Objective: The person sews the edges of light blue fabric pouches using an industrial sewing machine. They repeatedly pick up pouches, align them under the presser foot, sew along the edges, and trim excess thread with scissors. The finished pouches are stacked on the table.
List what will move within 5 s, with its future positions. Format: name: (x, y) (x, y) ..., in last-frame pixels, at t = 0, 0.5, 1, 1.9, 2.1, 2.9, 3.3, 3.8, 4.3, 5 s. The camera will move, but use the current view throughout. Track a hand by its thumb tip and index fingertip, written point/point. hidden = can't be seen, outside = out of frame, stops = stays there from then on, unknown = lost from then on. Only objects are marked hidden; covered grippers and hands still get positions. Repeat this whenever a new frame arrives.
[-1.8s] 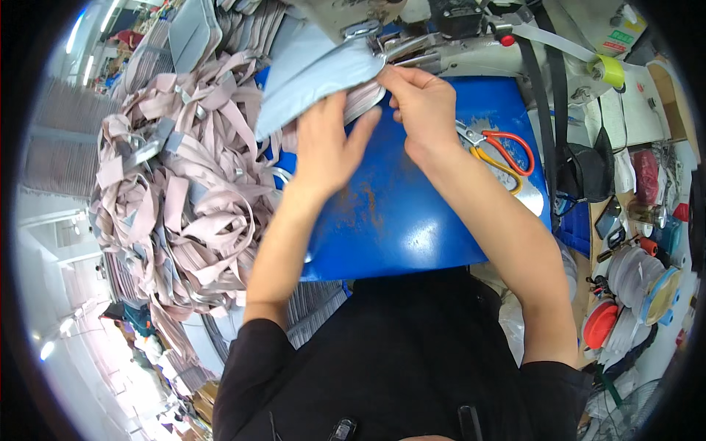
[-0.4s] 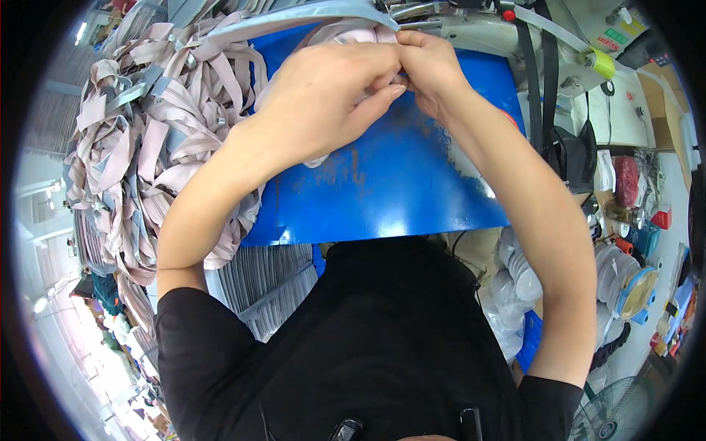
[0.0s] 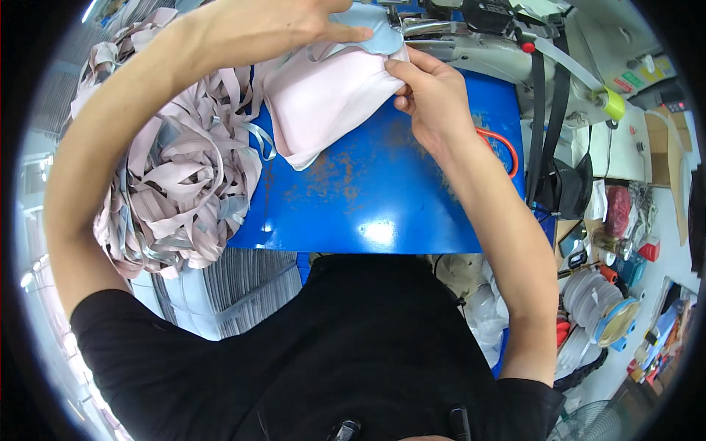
light blue fabric pouch with bound edges: (325, 77) (340, 93) (329, 95) (365, 86) (343, 79) (330, 53) (308, 76) (317, 85) (321, 100) (339, 106)
left hand: (312, 30)/(357, 28) (337, 59)/(369, 37) (387, 71)/(399, 43) (364, 108)/(378, 102) (392, 133)/(407, 123) (375, 114)/(392, 91) (367, 114)/(379, 101) (309, 44)/(367, 32) (334, 63)/(377, 33) (414, 145)/(414, 104)
right hand: (388, 66)/(384, 54) (395, 57)/(390, 50) (400, 68)/(399, 50) (410, 127)/(411, 102) (409, 119)/(398, 109) (391, 42)/(391, 44) (381, 64)/(387, 54) (392, 73)/(387, 57) (391, 54)/(384, 48) (408, 167)/(410, 132)

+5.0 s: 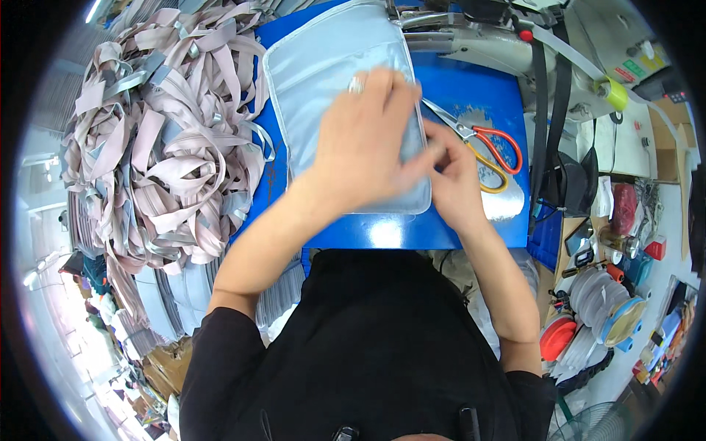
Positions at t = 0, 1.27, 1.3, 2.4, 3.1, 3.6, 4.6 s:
light blue fabric pouch with bound edges: (336, 99) (326, 19) (332, 18) (289, 61) (293, 74) (345, 67) (285, 37)
left hand: (412, 136)/(411, 95) (356, 63)/(389, 39) (353, 62)/(388, 36) (326, 50)/(330, 36) (394, 58)/(395, 41) (384, 116)/(400, 56) (373, 52)/(394, 39)
right hand: (408, 159)/(410, 125) (392, 50)/(386, 45) (391, 50)/(386, 44) (388, 46)/(385, 43) (390, 53)/(389, 44) (404, 112)/(404, 84) (390, 46)/(384, 40)

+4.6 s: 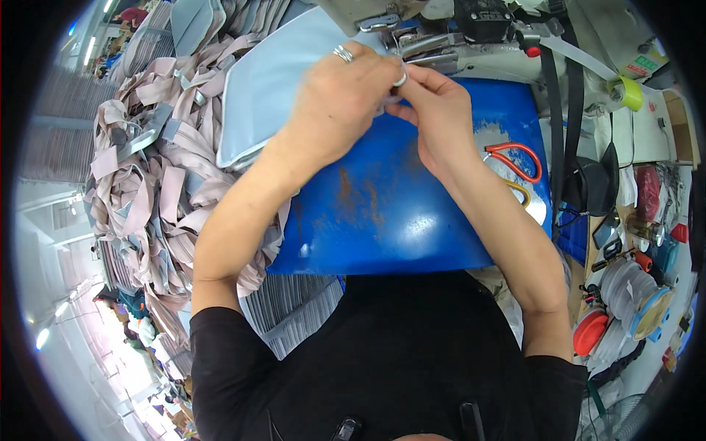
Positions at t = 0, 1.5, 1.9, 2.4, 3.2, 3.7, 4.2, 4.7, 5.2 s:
light blue fabric pouch with bound edges: (287, 83) (259, 109) (310, 141) (346, 141) (349, 139) (348, 137) (340, 134) (320, 79) (314, 76)
left hand: (379, 86)/(397, 71) (369, 89)/(390, 57) (399, 93)/(401, 75) (297, 122)/(270, 101) (286, 140)/(279, 119) (278, 162)/(276, 135) (289, 179)/(280, 153) (266, 112)/(264, 93) (287, 129)/(269, 99)
right hand: (395, 76)/(388, 68) (394, 70)/(392, 70) (400, 78)/(398, 72) (400, 125)/(411, 103) (425, 86)/(406, 74) (468, 85)/(466, 84) (425, 131)/(412, 107) (469, 77)/(460, 60) unknown

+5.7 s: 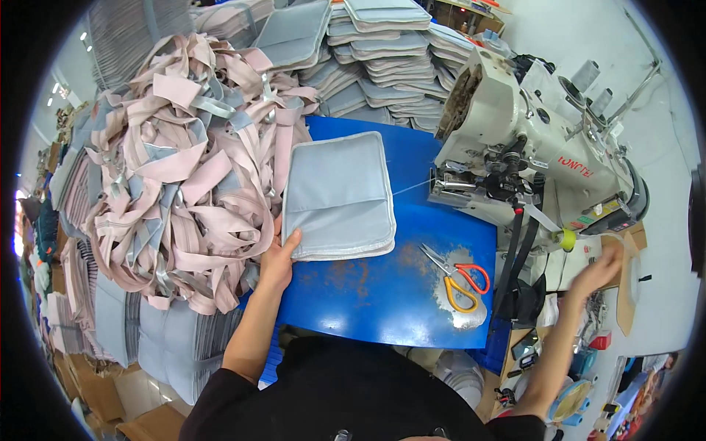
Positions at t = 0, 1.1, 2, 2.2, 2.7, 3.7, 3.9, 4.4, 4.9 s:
light blue fabric pouch with bound edges: (339, 196) (341, 245) (368, 282) (371, 278) (381, 275) (368, 277) (368, 278) (331, 230) outside
red and yellow handled scissors: (455, 276) (432, 247) (451, 231) (451, 231) (451, 231) (451, 231) (451, 231) (430, 245) (429, 247)
left hand: (299, 232)/(290, 212) (267, 251)/(278, 238) (294, 219)/(304, 226) (284, 205)/(298, 203) (255, 212)/(269, 200) (297, 247)/(274, 197) (304, 243)/(301, 227) (236, 154)/(231, 158) outside
right hand: (612, 249)/(615, 244) (433, 277)/(447, 239) (468, 271)/(458, 259) (465, 286)/(474, 257) (445, 282)/(468, 231) (458, 265)/(470, 231) (476, 265)/(466, 252) (457, 254)/(460, 234) (432, 272)/(452, 244)

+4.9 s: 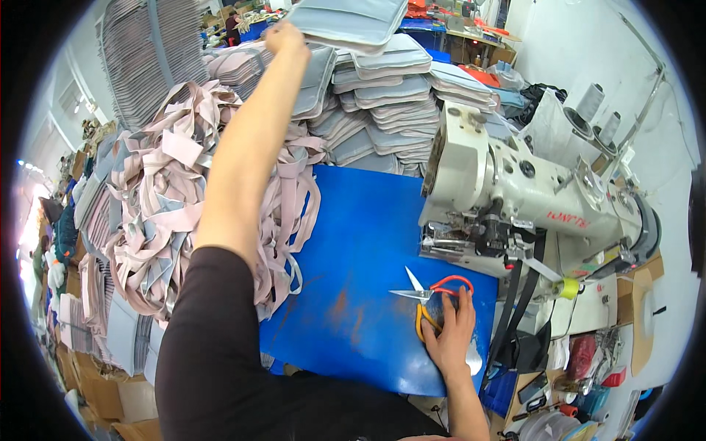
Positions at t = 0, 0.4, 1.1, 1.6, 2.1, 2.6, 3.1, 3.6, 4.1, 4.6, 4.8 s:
light blue fabric pouch with bound edges: (347, 20) (370, 52) stops
pink zipper loop strip: hidden hidden hidden (183, 65) (83, 180) (392, 320) (374, 314) (374, 332) (374, 323) stops
pink zipper loop strip: hidden hidden hidden hidden hidden hidden hidden (249, 75) (157, 156) (162, 217) (162, 217)
left hand: (286, 20)/(284, 22) (326, 43)/(318, 45) (149, 140)/(149, 123) (122, 10)/(119, 14) unknown
right hand: (428, 322)/(448, 296) (436, 321)/(449, 297) (438, 313)/(451, 293) (441, 316)/(454, 294) (442, 316)/(457, 295) (393, 339)/(381, 314) (385, 344)/(394, 301) (398, 335)/(400, 309) (398, 313)/(404, 288) (399, 315)/(407, 288) (397, 319)/(406, 289)

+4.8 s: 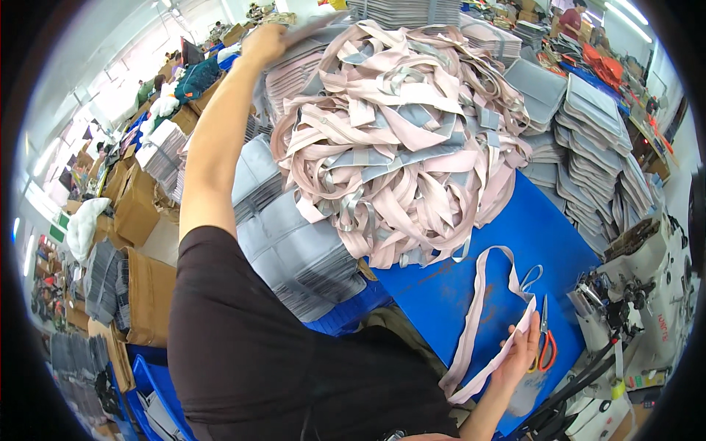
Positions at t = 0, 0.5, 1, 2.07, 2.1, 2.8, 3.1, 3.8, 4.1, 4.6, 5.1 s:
pink zipper loop strip: (496, 325) (455, 370) hidden (545, 297) (545, 297) (544, 308) (561, 302) (512, 373) (512, 368) (512, 353) (519, 349)
light blue panel with mesh pocket: (309, 28) (533, 280) (498, 337) (510, 336) (510, 337) (508, 334) (522, 321) (532, 295) (534, 293) (541, 288) (555, 292)
left hand: (284, 41)/(285, 31) (485, 354)/(513, 341) (535, 330)/(537, 311) (540, 299)/(545, 290) (541, 300)/(546, 292) (542, 284)/(546, 276) (567, 280)/(568, 276) (582, 257)/(591, 258) (584, 257)/(593, 258) (590, 265)/(605, 267) (505, 314)/(552, 316)
right hand: (519, 332)/(537, 313) (536, 308)/(533, 289) (521, 340)/(523, 343) (523, 350)/(524, 347) (523, 350)/(524, 348) (525, 346)/(529, 332) (541, 332)/(535, 323) (573, 299)/(562, 292) (574, 297)/(563, 291) (579, 297)/(569, 290) (568, 313)/(563, 302)

